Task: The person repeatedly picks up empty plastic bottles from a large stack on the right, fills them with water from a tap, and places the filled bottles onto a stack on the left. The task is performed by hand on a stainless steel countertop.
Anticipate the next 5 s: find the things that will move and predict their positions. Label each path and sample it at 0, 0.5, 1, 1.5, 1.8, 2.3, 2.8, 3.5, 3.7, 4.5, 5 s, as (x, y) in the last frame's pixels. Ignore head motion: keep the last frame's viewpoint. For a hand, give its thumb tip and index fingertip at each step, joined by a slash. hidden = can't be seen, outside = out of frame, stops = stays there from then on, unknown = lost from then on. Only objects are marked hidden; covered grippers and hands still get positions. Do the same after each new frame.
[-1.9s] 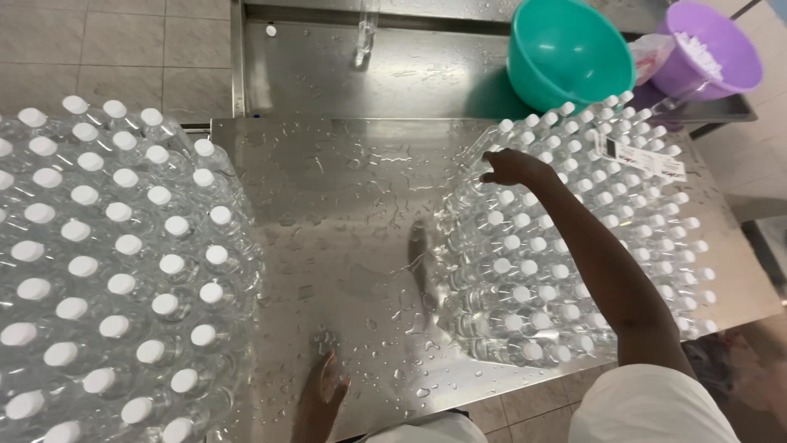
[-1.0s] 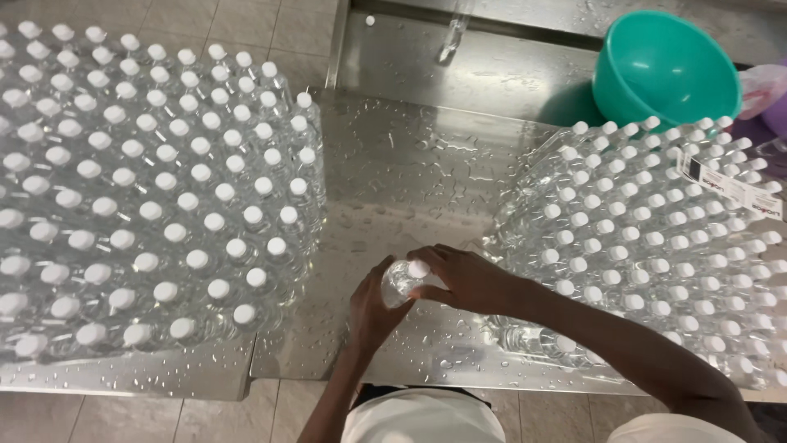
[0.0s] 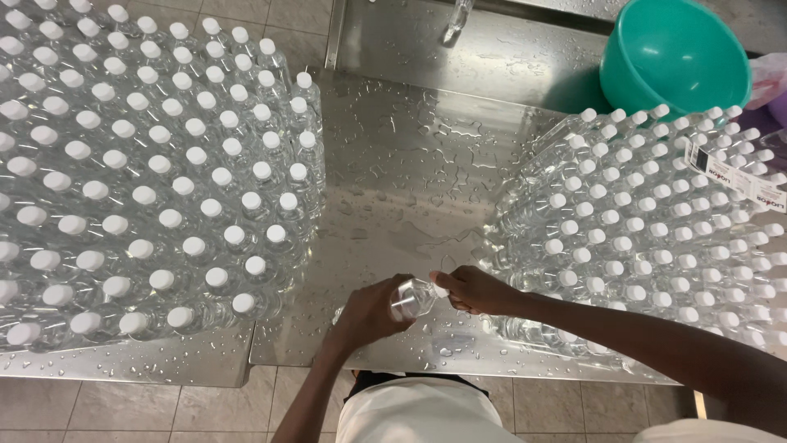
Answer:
clear plastic bottle with white cap: (396, 305) (397, 314) (403, 287) (392, 181) (338, 109) (300, 74) stops
clear plastic bottle with white cap: hidden hidden hidden hidden hidden hidden hidden (486, 237) (452, 253) (399, 283) (405, 326)
left hand: (411, 325)/(415, 278) (408, 344)/(425, 295) (420, 307)/(426, 274) (411, 212)/(378, 165) (394, 303)/(372, 267) (369, 331)/(362, 310) (382, 318)/(382, 306) (445, 301)/(432, 268) (467, 297)/(434, 233) (412, 306)/(393, 285) (418, 353)/(415, 309)
right hand: (432, 273)/(461, 301) (432, 311)/(445, 292) (433, 244)/(448, 264) (396, 158)/(401, 159) (336, 83)/(345, 76) (292, 58)/(304, 55) (504, 132)/(506, 129) (512, 221)/(517, 209) (482, 249)/(484, 233) (471, 290)/(467, 277) (453, 314)/(455, 304)

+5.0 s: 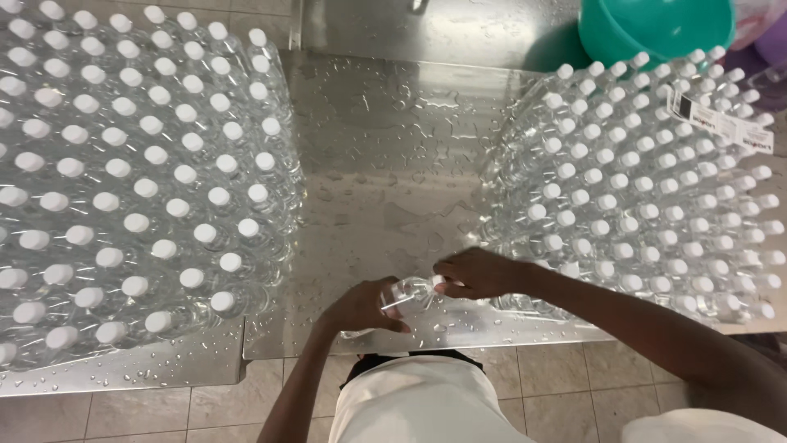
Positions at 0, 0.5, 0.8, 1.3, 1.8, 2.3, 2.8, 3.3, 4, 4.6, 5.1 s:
clear plastic bottle with white cap: (393, 302) (393, 322) (397, 309) (381, 298) (341, 283) (281, 295) (267, 285) stops
clear plastic bottle with white cap: hidden hidden hidden hidden hidden hidden hidden (494, 237) (385, 265) (386, 276) (390, 305)
left hand: (405, 325)/(401, 283) (409, 349)/(417, 303) (411, 330)/(402, 293) (398, 318)/(381, 284) (364, 292)/(335, 267) (320, 309)/(319, 297) (360, 294)/(352, 279) (433, 294)/(421, 269) (401, 285)/(381, 266) (402, 294)/(385, 263) (406, 336)/(412, 297)
right hand: (438, 284)/(441, 273) (438, 308)/(440, 281) (430, 267)/(441, 272) (407, 256)/(428, 268) (347, 266)/(355, 257) (268, 292)/(262, 268) (496, 243)/(476, 218) (507, 227)/(517, 214) (450, 256)/(448, 230) (435, 261)/(430, 242) (436, 293)/(434, 271)

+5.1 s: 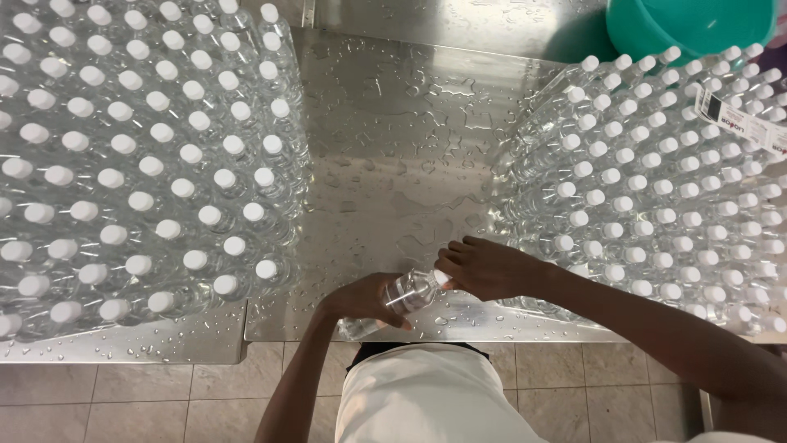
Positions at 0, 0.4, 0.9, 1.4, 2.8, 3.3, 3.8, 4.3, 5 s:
clear plastic bottle with white cap: (397, 299) (412, 288) (413, 289) (400, 317) (321, 251) (284, 247) stops
clear plastic bottle with white cap: hidden hidden hidden hidden hidden hidden (509, 272) (443, 272) (378, 250)
left hand: (413, 331)/(420, 292) (415, 317)/(415, 275) (418, 321)/(416, 279) (405, 350)/(424, 313) (357, 291)/(325, 277) (311, 298)/(278, 297) (417, 293)/(402, 270) (457, 303)/(442, 250) (393, 266)/(376, 249)
right hand: (445, 290)/(443, 267) (448, 256)/(474, 290) (449, 263)/(472, 288) (448, 304)/(452, 297) (308, 244)/(316, 230) (325, 258)/(324, 232) (525, 271)/(531, 263) (466, 259)/(469, 236) (465, 267)/(462, 250)

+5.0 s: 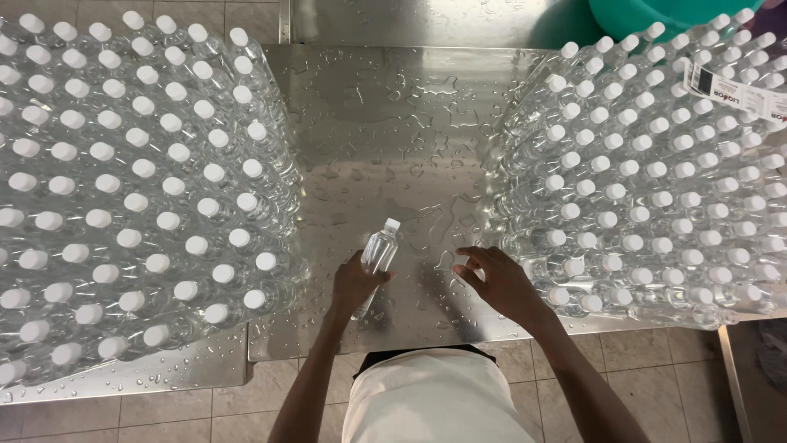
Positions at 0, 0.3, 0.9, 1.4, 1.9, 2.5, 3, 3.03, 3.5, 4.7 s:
clear plastic bottle with white cap: (376, 257) (394, 264) (405, 287) (402, 304) (406, 328) (366, 255) (286, 237) stops
left hand: (390, 274)/(373, 257) (407, 293)/(394, 259) (406, 318)/(405, 274) (408, 337)/(415, 293) (412, 362)/(424, 308) (378, 268)/(351, 239) (372, 296)/(338, 272) (372, 294)/(338, 270) (392, 280)/(377, 255) (393, 298)/(377, 273)
right hand: (459, 270)/(456, 253) (435, 257)/(431, 230) (441, 254)/(457, 271) (441, 276)/(452, 291) (447, 303)/(456, 298) (363, 233)/(374, 231) (272, 237)/(273, 217) (277, 239)/(276, 215) (463, 241)/(458, 228) (457, 290)/(454, 267)

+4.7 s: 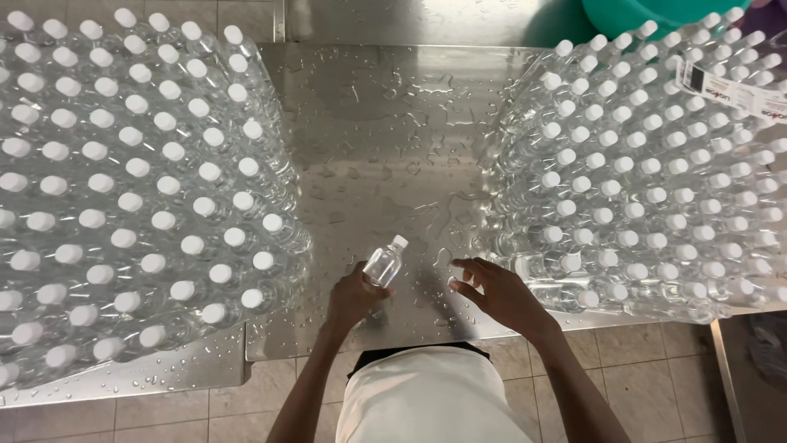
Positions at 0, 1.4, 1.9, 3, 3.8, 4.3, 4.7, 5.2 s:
clear plastic bottle with white cap: (381, 267) (390, 297) (378, 314) (391, 330) (378, 235) (290, 205) stops
left hand: (392, 295)/(375, 270) (396, 341)/(401, 288) (379, 355)/(393, 311) (383, 357)/(408, 323) (394, 255)/(360, 222) (370, 303)/(340, 279) (383, 286)/(382, 267) (424, 301)/(417, 272)
right hand: (455, 285)/(452, 263) (432, 285)/(413, 252) (423, 308)/(395, 282) (428, 321)/(450, 313) (378, 224)/(385, 214) (278, 207)/(276, 190) (403, 249)/(381, 226) (542, 250)/(549, 227)

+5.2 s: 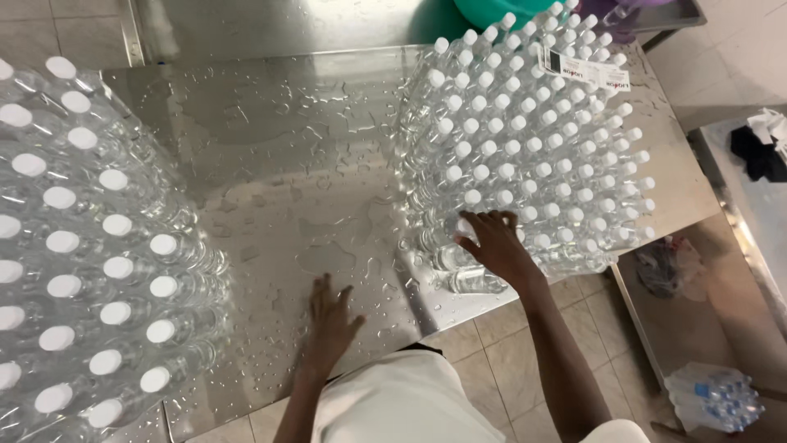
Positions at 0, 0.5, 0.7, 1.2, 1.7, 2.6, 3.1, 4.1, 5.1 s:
clear plastic bottle with white cap: (441, 239) (385, 287) (345, 290) (300, 293) (301, 287) (315, 336) (329, 337) (321, 265) (176, 217)
left hand: (362, 315)/(350, 287) (404, 325)/(368, 256) (366, 318)/(340, 276) (316, 318)/(293, 303) (317, 309)/(299, 296) (351, 346)/(318, 297) (344, 357)/(329, 308) (316, 284)/(315, 246) (326, 320)/(288, 291)
right hand: (460, 239)/(462, 217) (400, 286)/(398, 262) (375, 261)/(373, 237) (385, 288)/(379, 276) (376, 291)/(373, 284) (351, 321)/(330, 303) (360, 297)/(382, 296) (346, 222)/(366, 237) (272, 212)/(256, 187)

